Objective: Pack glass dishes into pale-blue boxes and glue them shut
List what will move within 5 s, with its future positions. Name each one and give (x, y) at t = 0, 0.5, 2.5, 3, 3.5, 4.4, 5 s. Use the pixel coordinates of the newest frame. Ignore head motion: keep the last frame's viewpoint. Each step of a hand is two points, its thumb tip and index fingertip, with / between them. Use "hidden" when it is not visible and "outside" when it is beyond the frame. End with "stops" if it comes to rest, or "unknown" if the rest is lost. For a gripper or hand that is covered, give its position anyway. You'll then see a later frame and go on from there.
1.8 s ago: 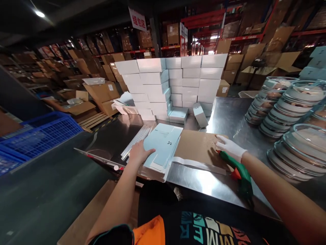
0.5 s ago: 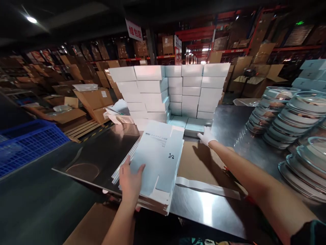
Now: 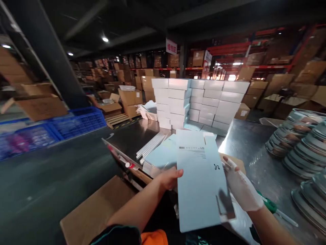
green hot glue gun: (267, 204) (267, 204) hidden outside outside stops
pale-blue box: (201, 178) (239, 191) (246, 214) (245, 212) (249, 226) (258, 237) (243, 146)
glass dish set: (319, 191) (319, 191) (319, 191) (319, 191) (319, 191) (319, 191) outside
left hand: (183, 173)/(197, 173) (240, 206)/(201, 152) (262, 220)/(244, 190) (252, 210)/(236, 183) (245, 204)/(233, 181) (269, 236)/(256, 216) (242, 175)/(231, 163)
right hand: (233, 163)/(221, 156) (274, 200)/(260, 171) unknown

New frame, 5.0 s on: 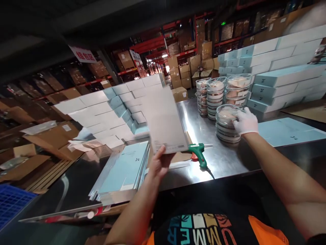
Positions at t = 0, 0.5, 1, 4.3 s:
pale-blue box: (165, 121) (214, 118) (183, 165) (171, 163)
glass dish set: (229, 114) (240, 118) (201, 156) hidden
left hand: (165, 143)/(164, 138) (206, 137)/(214, 136) (179, 178)/(171, 159) (162, 165)/(164, 157)
right hand: (230, 119)/(235, 120) (236, 117)/(236, 118) (198, 142)/(200, 142) (180, 150)/(175, 145)

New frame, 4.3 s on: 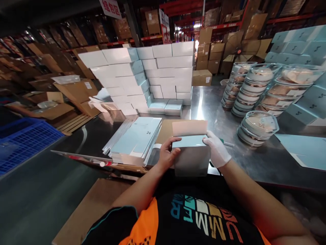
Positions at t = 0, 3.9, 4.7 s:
pale-blue box: (191, 150) (185, 105) (185, 105)
pale-blue box: (138, 136) hidden (181, 150)
right hand: (200, 139)/(194, 132) (228, 160)/(227, 154) (205, 139)/(201, 125)

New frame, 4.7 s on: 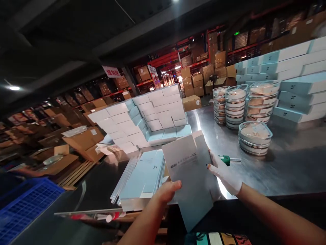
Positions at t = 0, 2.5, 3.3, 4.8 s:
green hot glue gun: (224, 161) hidden hidden (204, 160)
pale-blue box: (190, 178) (193, 176) (196, 181) (240, 129)
glass dish set: (255, 133) (255, 133) (255, 133) (268, 133)
left hand: (184, 183)/(193, 168) (182, 171)/(173, 162) (185, 176)/(174, 163) (222, 147)/(226, 148)

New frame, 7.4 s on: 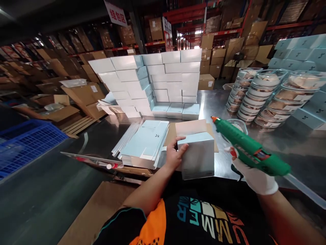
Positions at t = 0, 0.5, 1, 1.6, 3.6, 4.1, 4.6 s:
green hot glue gun: (247, 146) (225, 142) (224, 148) (210, 136) stops
pale-blue box: (196, 151) (197, 152) (195, 151) (200, 156) (161, 104) stops
left hand: (188, 143)/(186, 139) (196, 149)/(190, 141) (189, 142)/(184, 136) (192, 154)/(183, 142) unknown
right hand: (227, 155)/(228, 151) (217, 150)/(221, 154) (228, 138)/(227, 146) (209, 155)/(208, 146) unknown

